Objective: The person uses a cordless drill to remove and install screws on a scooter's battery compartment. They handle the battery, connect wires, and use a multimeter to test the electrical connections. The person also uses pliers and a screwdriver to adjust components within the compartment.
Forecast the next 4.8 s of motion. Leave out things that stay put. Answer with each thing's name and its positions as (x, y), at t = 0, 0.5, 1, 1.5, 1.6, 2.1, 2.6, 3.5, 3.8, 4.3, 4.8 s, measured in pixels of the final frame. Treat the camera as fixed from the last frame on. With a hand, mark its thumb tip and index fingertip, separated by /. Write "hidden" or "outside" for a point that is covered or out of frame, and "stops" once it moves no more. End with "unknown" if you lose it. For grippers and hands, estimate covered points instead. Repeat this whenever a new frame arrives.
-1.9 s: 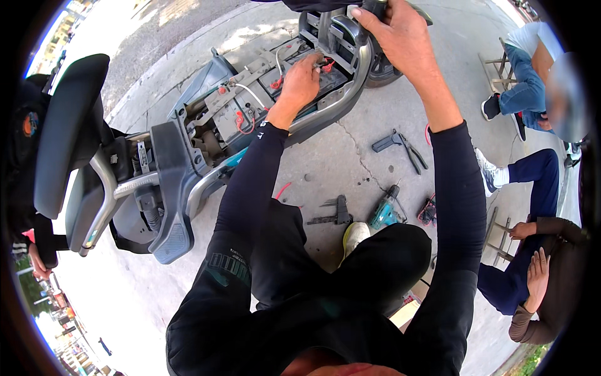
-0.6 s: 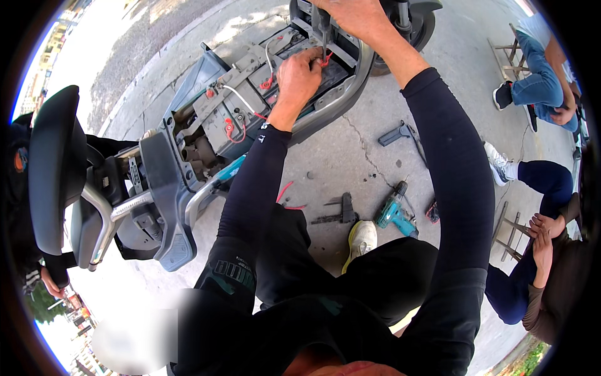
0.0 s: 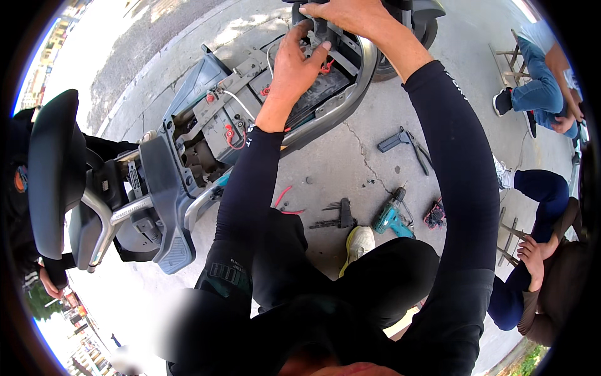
black-handled screwdriver: (319, 28) (334, 29) (350, 31) (366, 34) (370, 45) (450, 224) hidden hidden hidden hidden hidden
teal cordless drill: (390, 216) (390, 216) (390, 216) (390, 216) (390, 216) (390, 216) (390, 216) (390, 216) (390, 216) (391, 209) (381, 19)
left hand: (328, 39)/(317, 24) (331, 23)/(324, 6) (330, 18)/(321, 2) (351, 115)/(340, 87) (342, 127)/(333, 98) (328, 128)/(332, 93) (346, 155)/(348, 126) (316, 186)/(318, 168) (308, 168)/(309, 149) (313, 111)/(311, 99) (315, 38)/(323, 27)
right hand: (309, 4)/outside outside outside outside/(374, 1) (377, 12)/(394, 19) (459, 219)/(453, 224) (417, 257)/(421, 256) (408, 123)/(410, 120) (419, 190)/(420, 178) (396, 221)/(405, 206) (380, 54)/(385, 58)

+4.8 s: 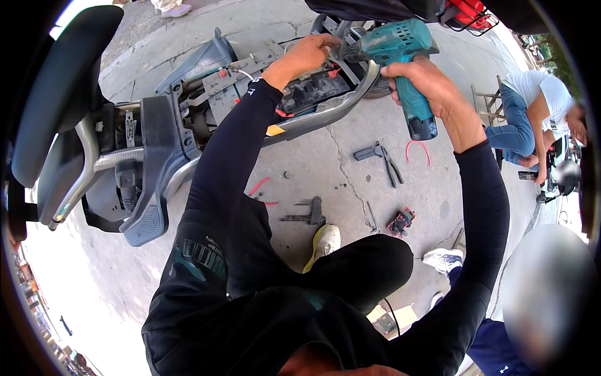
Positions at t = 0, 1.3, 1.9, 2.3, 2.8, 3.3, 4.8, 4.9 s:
black-handled screwdriver: hidden hidden hidden hidden hidden hidden (400, 125) (387, 72)
teal cordless drill: (399, 49) (364, 30) (379, 48) (372, 45) (362, 76) (375, 235) (356, 231) (356, 231)
left hand: (331, 51)/(338, 44) (336, 17)/(342, 13) (371, 5)/(361, 9) (376, 14)/(367, 9) (291, 25)/(291, 26) (314, 121)/(321, 111) (355, 116)/(359, 108) (344, 84)/(345, 77)
right hand: (385, 73)/(387, 77) (362, 51)/(371, 55) (353, 49)/(357, 54) (356, 53)/(364, 57) (353, 93)/(359, 94) (370, 245)/(383, 231) (404, 135)/(405, 116) (397, 78)/(398, 64)

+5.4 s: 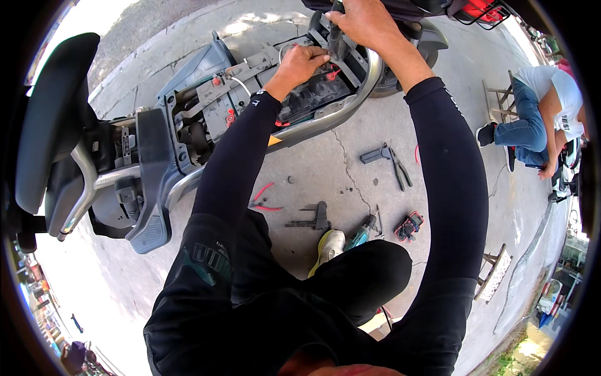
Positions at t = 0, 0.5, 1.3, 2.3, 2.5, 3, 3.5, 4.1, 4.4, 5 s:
black-handled screwdriver: (334, 33) (335, 39) (327, 45) (345, 21) (348, 16) (336, 21) (319, 26) (324, 30) (324, 29) (330, 39)
left hand: (328, 57)/(325, 52) (327, 58)/(323, 54) (354, 9)/(357, 11) (363, 14)/(361, 20) (357, 19)/(350, 20) (350, 32)/(344, 18) (341, 36)/(328, 32) (345, 38)/(328, 34) (340, 39)/(328, 35) (320, 69)/(321, 57)
right hand: (331, 10)/outside (331, 9)/(346, 1) outside outside outside outside (317, 5)/(326, 6) (319, 8)/(320, 2) (314, 6)/(324, 3) (327, 7)/(334, 6)

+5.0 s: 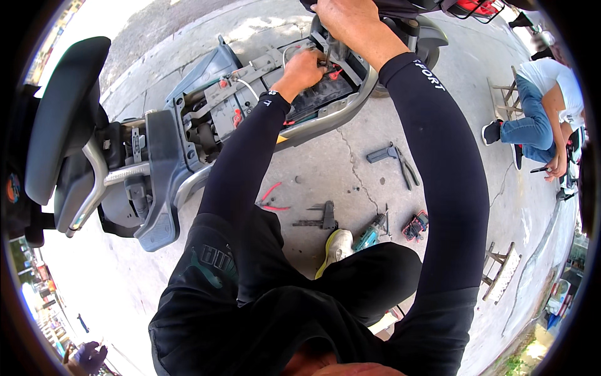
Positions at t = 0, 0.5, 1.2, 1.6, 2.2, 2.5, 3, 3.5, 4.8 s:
black-handled screwdriver: (331, 39) (333, 34) (332, 36) (334, 36) (330, 42) (390, 38) (386, 201) (375, 194) (380, 193)
left hand: (323, 70)/(324, 59) (321, 66)/(326, 61) (324, 70)/(323, 63) (324, 70)/(322, 63) (323, 70)/(322, 63) (322, 69)/(323, 64) (318, 66)/(317, 61) (312, 59)/(308, 56) (292, 115)/(282, 109)
right hand: (325, 9)/(333, 8) (331, 14)/(324, 6) (321, 14)/(329, 10) (333, 10)/(336, 8) (323, 21)/(323, 11) (395, 46)/(402, 33) (396, 204)/(393, 204) (373, 204)/(381, 197) (359, 94)/(359, 84)

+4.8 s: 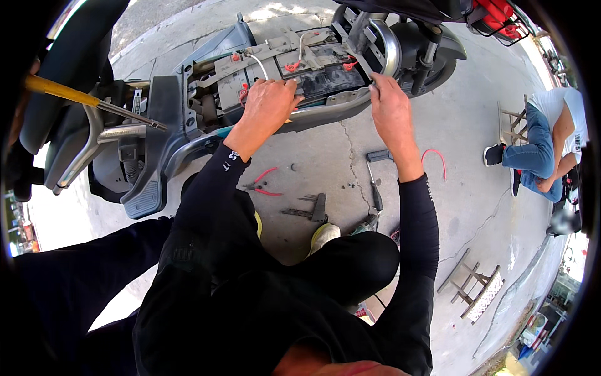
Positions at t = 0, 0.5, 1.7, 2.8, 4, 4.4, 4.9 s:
teal battery with black top: (326, 82) (325, 82) (332, 83) (326, 81) (323, 82) (326, 75) (326, 62)
left hand: (300, 99)/(290, 91) (311, 103)/(296, 81) (322, 105)/(304, 79) (319, 103)/(301, 73) (312, 108)/(298, 70) (316, 100)/(305, 65) (318, 85)/(301, 43)
right hand: (371, 89)/(373, 79) (353, 64)/(350, 55) (353, 50)/(357, 49) (343, 35)/(342, 41) (344, 30)/(343, 35) (346, 24)/(347, 30) outside/(357, 0)

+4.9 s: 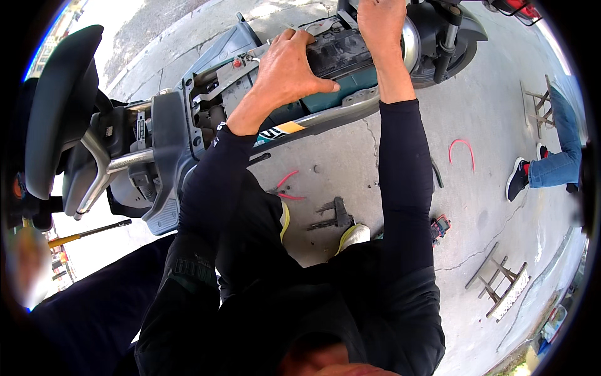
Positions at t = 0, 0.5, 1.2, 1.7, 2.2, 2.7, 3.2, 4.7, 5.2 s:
teal battery with black top: (338, 56) (440, 73) (446, 271) (448, 278) stops
yellow T-handle socket wrench: (75, 237) (75, 237) (75, 237) (75, 237) (75, 237) (87, 207) (483, 231) (379, 227) (389, 252)
left hand: (332, 83)/(307, 37) (290, 85)/(256, 11) (434, 275)/(458, 260) (397, 227)/(409, 213) (378, 219)/(380, 207) (55, 218)/(69, 175) (478, 204)/(451, 212) (371, 216)/(374, 207) (379, 243)/(387, 244)
right hand: outside outside (490, 271)/(486, 269) (472, 298)/(467, 296) (488, 239)/(492, 236) (450, 197)/(450, 189) (508, 256)/(500, 239) (396, 295)/(416, 300) (387, 336)/(401, 329)

